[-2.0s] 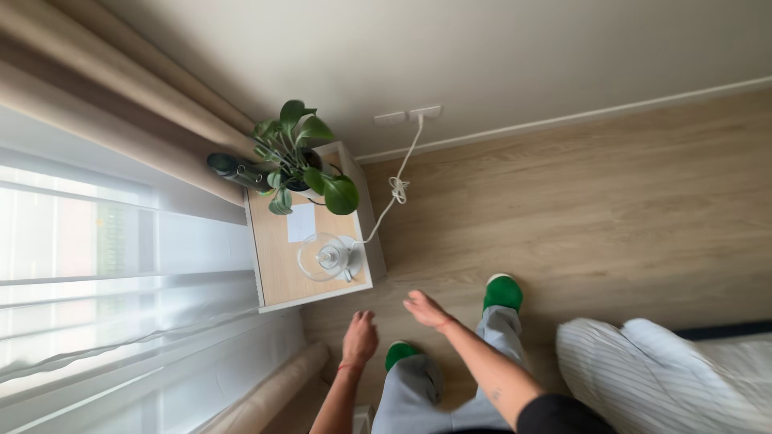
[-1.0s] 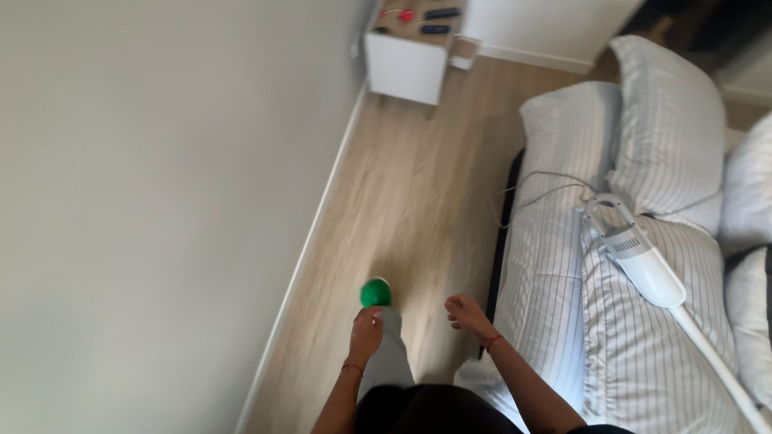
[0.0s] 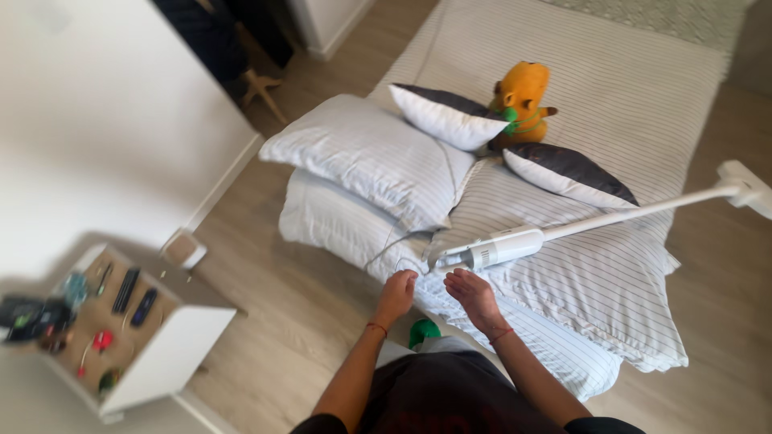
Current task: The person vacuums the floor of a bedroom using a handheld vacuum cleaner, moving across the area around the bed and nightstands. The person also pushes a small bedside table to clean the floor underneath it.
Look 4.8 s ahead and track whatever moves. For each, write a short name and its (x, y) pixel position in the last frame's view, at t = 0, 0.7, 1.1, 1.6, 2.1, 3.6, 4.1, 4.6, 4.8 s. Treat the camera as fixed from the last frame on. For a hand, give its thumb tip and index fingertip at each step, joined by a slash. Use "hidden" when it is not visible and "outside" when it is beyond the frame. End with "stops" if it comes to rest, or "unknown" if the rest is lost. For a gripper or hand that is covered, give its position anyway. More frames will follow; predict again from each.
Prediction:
white stick vacuum cleaner: (519, 244) (511, 211) (524, 309) outside outside outside outside outside outside
vacuum power cord: (386, 250) (394, 239) (382, 290) (364, 302) (391, 359) outside outside outside outside
left hand: (413, 280)/(416, 276) (395, 260)/(415, 252) (381, 274)/(383, 276) (390, 266)/(399, 270) (394, 362)/(395, 362) outside outside outside outside
right hand: (466, 273)/(454, 272) (478, 228)/(453, 232) (467, 336)/(437, 325) outside outside outside outside outside outside

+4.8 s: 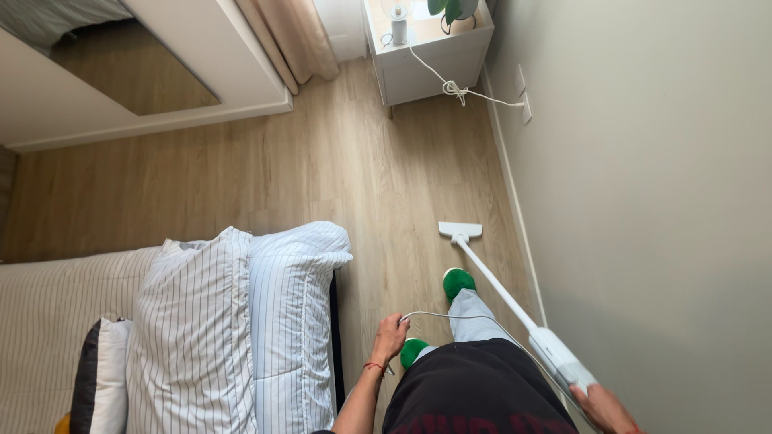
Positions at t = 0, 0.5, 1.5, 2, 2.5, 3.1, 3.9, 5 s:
white stick vacuum cleaner: (546, 344) (517, 215) (500, 213) (534, 341) (506, 250) (468, 140) (482, 283) (433, 164)
vacuum power cord: (422, 313) (412, 281) (409, 266) (415, 316) (400, 296) (390, 230) (384, 297) (355, 265)
left hand: (407, 318)/(405, 323) (391, 303)/(392, 311) (394, 296)/(395, 304) (401, 323)/(397, 329) (386, 308)/(383, 314) (371, 275)/(371, 283) (367, 305)/(366, 310) (341, 307)/(342, 313)
right hand: (565, 380)/(583, 392) (527, 236)/(542, 253) (520, 225)/(523, 233) (554, 376)/(563, 399) (517, 275)/(528, 293) (470, 156)/(480, 168) (500, 325)/(506, 330) (444, 189)/(444, 192)

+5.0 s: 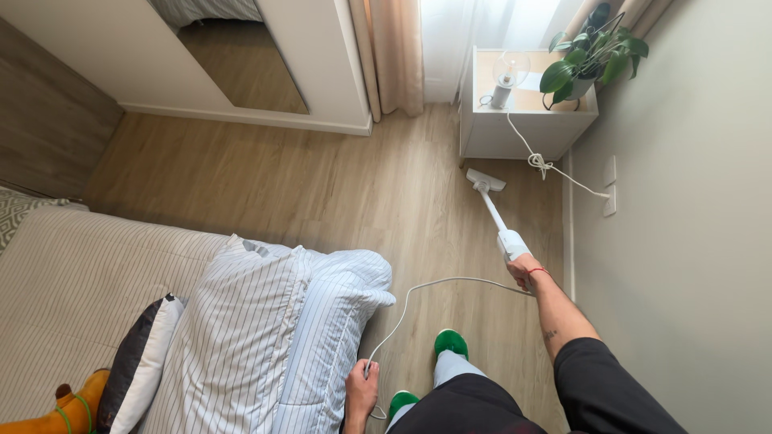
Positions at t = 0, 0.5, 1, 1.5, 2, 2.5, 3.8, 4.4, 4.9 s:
white stick vacuum cleaner: (509, 240) (534, 344) outside (495, 272) (490, 250) (516, 402) (481, 239) outside outside
vacuum power cord: (399, 321) (419, 351) (436, 388) (391, 330) (385, 323) (400, 380) (392, 318) (404, 416) outside
left hand: (375, 361)/(373, 366) (404, 366)/(399, 368) (427, 398)/(423, 395) (375, 359)/(371, 361) (361, 351)/(362, 359) (385, 382)/(382, 384) (367, 346)/(366, 349) (386, 415)/(384, 415) outside
right hand: (513, 270)/(512, 273) (548, 391)/(550, 392) outside (508, 316)/(510, 320) (498, 287)/(502, 289) outside (490, 265)/(498, 272) outside outside

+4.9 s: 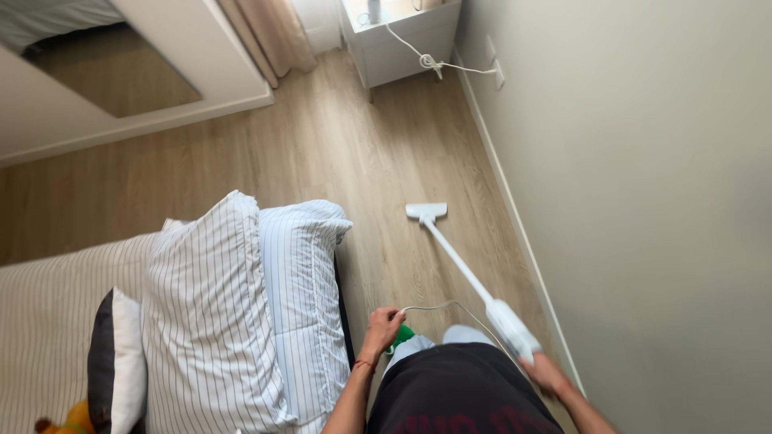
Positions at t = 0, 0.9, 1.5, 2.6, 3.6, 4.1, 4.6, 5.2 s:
white stick vacuum cleaner: (502, 315) (570, 337) (566, 332) (515, 225) (492, 92) (501, 112) (523, 182) (532, 268)
vacuum power cord: (417, 307) (475, 346) (495, 323) (433, 209) (426, 137) (427, 153) (431, 196) (451, 244)
left hand: (403, 312)/(401, 314) (463, 350)/(459, 352) (482, 325)/(477, 326) (418, 211)/(415, 218) (407, 152)/(405, 160) (405, 168)/(404, 175) (413, 200)/(411, 206) (436, 243)/(432, 248)
right hand: (515, 353)/(524, 367) (594, 376)/(601, 378) (582, 370)/(585, 369) (524, 258)/(532, 259) (504, 110)/(511, 111) (511, 130)/(519, 133) (536, 206)/(546, 208) (546, 302)/(558, 302)

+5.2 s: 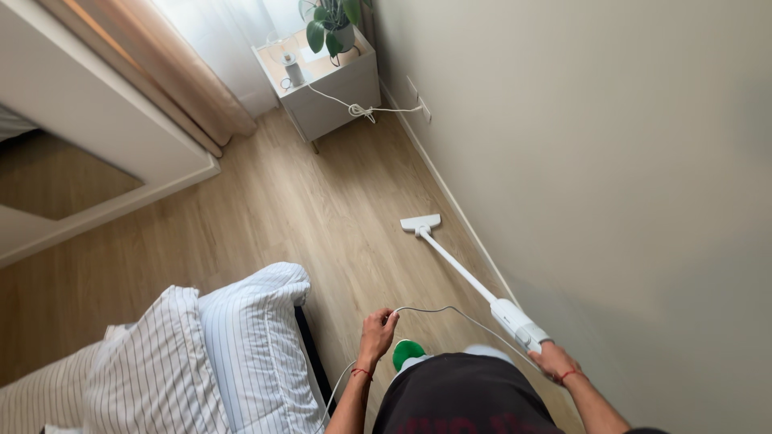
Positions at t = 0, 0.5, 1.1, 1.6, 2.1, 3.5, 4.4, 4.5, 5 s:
white stick vacuum cleaner: (504, 312) (540, 373) (563, 371) (560, 387) outside (550, 387) (474, 328) (453, 309) (383, 234)
vacuum power cord: (413, 309) (446, 355) outside outside outside outside (397, 371) (379, 355) (335, 312)
left hand: (396, 313)/(394, 316) (433, 360)/(430, 362) outside outside outside outside (394, 380)/(393, 383) (377, 368)/(376, 372) (330, 326)/(334, 333)
right hand: (524, 350)/(538, 345) (568, 418)/(575, 406) (599, 419)/(599, 412) (566, 410)/(573, 416) outside (577, 407)/(593, 401) (491, 359)/(500, 360) (474, 340)/(483, 341) (401, 261)/(417, 261)

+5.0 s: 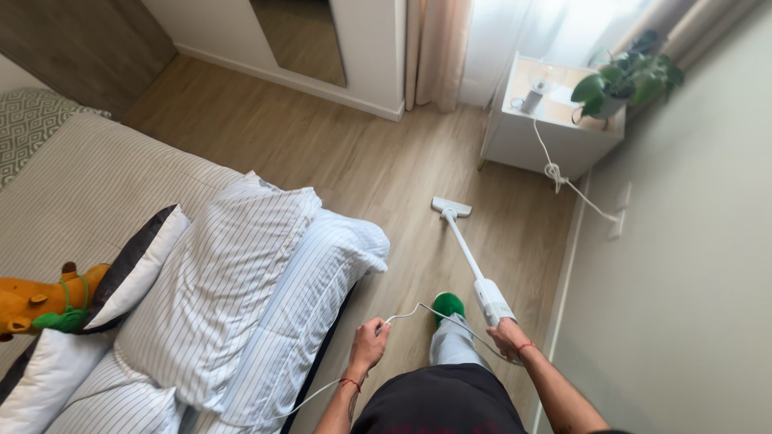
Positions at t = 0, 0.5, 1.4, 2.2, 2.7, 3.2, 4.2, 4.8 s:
white stick vacuum cleaner: (486, 292) (497, 213) (501, 299) (483, 183) (485, 98) (479, 114) (499, 243) (449, 146)
vacuum power cord: (401, 316) (421, 261) (416, 278) (411, 207) (411, 164) (407, 173) (415, 245) (396, 204)
left hand: (389, 323)/(385, 329) (411, 276)/(408, 286) (407, 281)/(404, 289) (400, 221)/(398, 230) (400, 194)/(401, 204) (401, 200)/(401, 211) (409, 249)/(407, 257) (390, 225)/(392, 233)
right hand: (481, 326)/(492, 339) (500, 246)/(504, 251) (506, 344)/(519, 341) (487, 217)/(494, 225) (484, 121)/(490, 123) (473, 131)/(480, 138) (539, 284)/(537, 273) (487, 172)/(484, 169)

